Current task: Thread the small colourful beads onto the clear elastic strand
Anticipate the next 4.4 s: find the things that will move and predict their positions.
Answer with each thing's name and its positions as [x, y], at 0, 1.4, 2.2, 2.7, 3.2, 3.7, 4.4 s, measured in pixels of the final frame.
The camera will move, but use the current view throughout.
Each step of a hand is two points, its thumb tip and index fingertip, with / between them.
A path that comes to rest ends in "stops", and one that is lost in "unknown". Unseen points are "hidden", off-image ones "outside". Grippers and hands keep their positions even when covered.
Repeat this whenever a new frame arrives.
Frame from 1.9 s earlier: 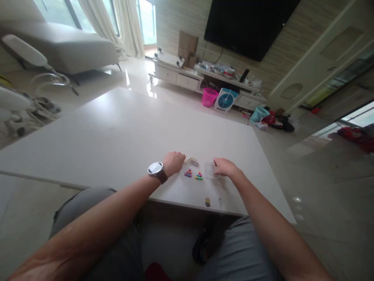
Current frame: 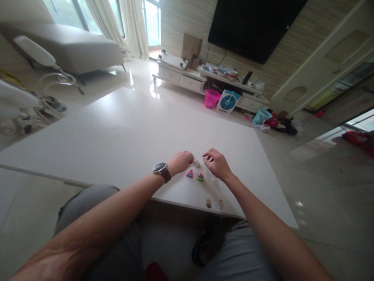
left hand: [188, 163]/[190, 166] [178, 161]/[179, 164] [178, 162]/[179, 164] stops
right hand: [205, 159]/[202, 159] [221, 177]/[218, 177] [222, 181]/[219, 181] [219, 178]/[220, 178] [200, 168]/[200, 168] [199, 162]/[199, 161] [212, 165]/[212, 164]

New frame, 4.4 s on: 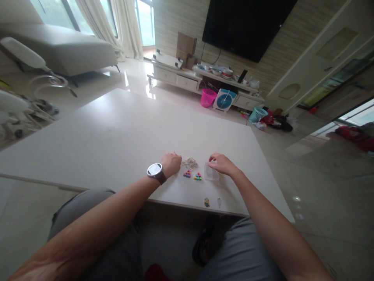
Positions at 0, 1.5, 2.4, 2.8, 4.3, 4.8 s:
right hand: [210, 164]/[209, 163] [208, 180]/[203, 166] stops

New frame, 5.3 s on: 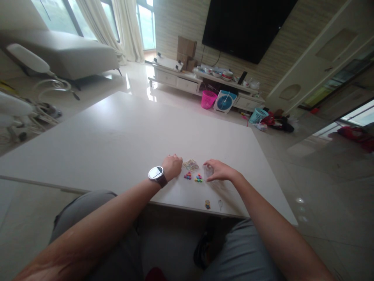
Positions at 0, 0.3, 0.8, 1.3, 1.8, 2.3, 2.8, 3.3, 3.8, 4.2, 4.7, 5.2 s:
clear plastic compartment box: [209, 172] [209, 172] [209, 172] [209, 172] [209, 172] [209, 173] [209, 178] [209, 189] [204, 198] [194, 199] stops
left hand: [178, 166]/[178, 164] [178, 166]/[177, 164] [179, 166]/[178, 164] [179, 166]/[178, 164] [184, 165]/[187, 162] [190, 172]/[192, 175] [191, 175]/[192, 178] [191, 188]/[192, 192] [184, 207]/[187, 199] [190, 212]/[194, 195] [184, 202]/[190, 190] [181, 198]/[188, 188]
right hand: [207, 181]/[203, 167] [207, 181]/[203, 167] [208, 182]/[203, 167] [207, 182]/[203, 167] [208, 182]/[203, 167] [208, 182]/[203, 167] [208, 189]/[205, 173] [211, 184]/[210, 180] [205, 193]/[209, 189] [195, 191]/[198, 180] [203, 175]/[204, 176] [200, 176]/[200, 176]

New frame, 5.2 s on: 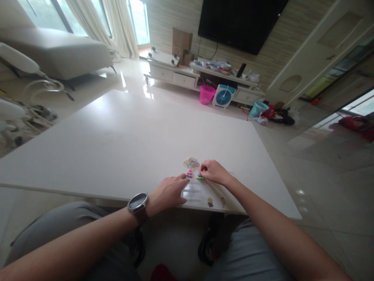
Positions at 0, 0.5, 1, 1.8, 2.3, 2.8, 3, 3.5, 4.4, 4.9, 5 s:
red bead: [201, 173] [201, 173] [196, 182] [194, 185] stops
pink bead: hidden hidden hidden hidden hidden [202, 175] [202, 175] [197, 184] stops
right hand: [201, 173]/[201, 174] [202, 172]/[202, 174] [197, 182]/[197, 184] [195, 185]/[198, 184] [199, 179]/[200, 179] [203, 177]/[203, 177] [203, 175]/[203, 176] [198, 184]/[200, 186] [206, 174]/[204, 175] [205, 178]/[204, 180] [206, 178]/[205, 180]

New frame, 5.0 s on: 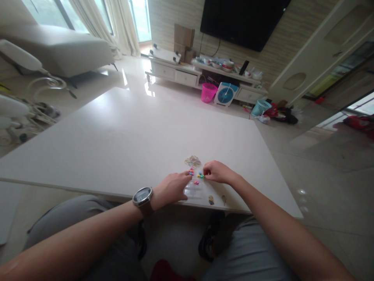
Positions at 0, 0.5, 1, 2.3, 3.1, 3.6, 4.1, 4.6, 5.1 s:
green bead: [203, 176] [198, 184] [196, 186] [196, 186] [196, 186] [196, 186] [196, 186] [196, 186] hidden
green bead: [201, 177] hidden hidden [198, 185] [200, 185] [200, 185] [199, 186] [199, 186] hidden
blue bead: [200, 174] hidden hidden hidden hidden hidden hidden [201, 173] [201, 183]
right hand: [207, 176]/[206, 178] [200, 185]/[199, 188] [202, 180]/[200, 183] [201, 186]/[202, 187] [203, 186]/[206, 190] [206, 187]/[203, 191] [205, 176]/[202, 179] [204, 175]/[201, 176] [205, 184]/[201, 185]

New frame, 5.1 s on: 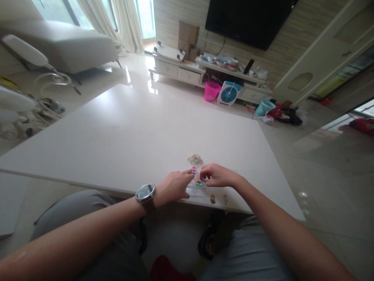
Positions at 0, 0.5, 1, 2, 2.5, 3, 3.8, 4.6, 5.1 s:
clear plastic compartment box: [197, 190] [197, 190] [197, 190] [197, 190] [197, 191] [197, 191] [202, 185] [203, 185] [199, 180]
yellow bead: [201, 175] [201, 174] [201, 174] [201, 183] [202, 184] hidden hidden hidden hidden
bunch of pink, purple and blue beads: [193, 170] [193, 170] [193, 170] [193, 170] [193, 170] [193, 170] [192, 170] [191, 172] [184, 170]
left hand: [188, 195]/[195, 181] [188, 196]/[195, 181] [188, 195]/[194, 182] [187, 196]/[193, 183] [188, 195]/[194, 182] [188, 195]/[193, 182] [190, 174]/[196, 171] [189, 173]/[191, 176] [181, 173]/[185, 176]
right hand: [207, 183]/[203, 184] [203, 182]/[201, 180] [205, 177]/[202, 179] [205, 185]/[204, 187] [205, 179]/[204, 182] [203, 183]/[202, 182] [207, 180]/[210, 179] [209, 179]/[211, 179] [204, 174]/[206, 175]

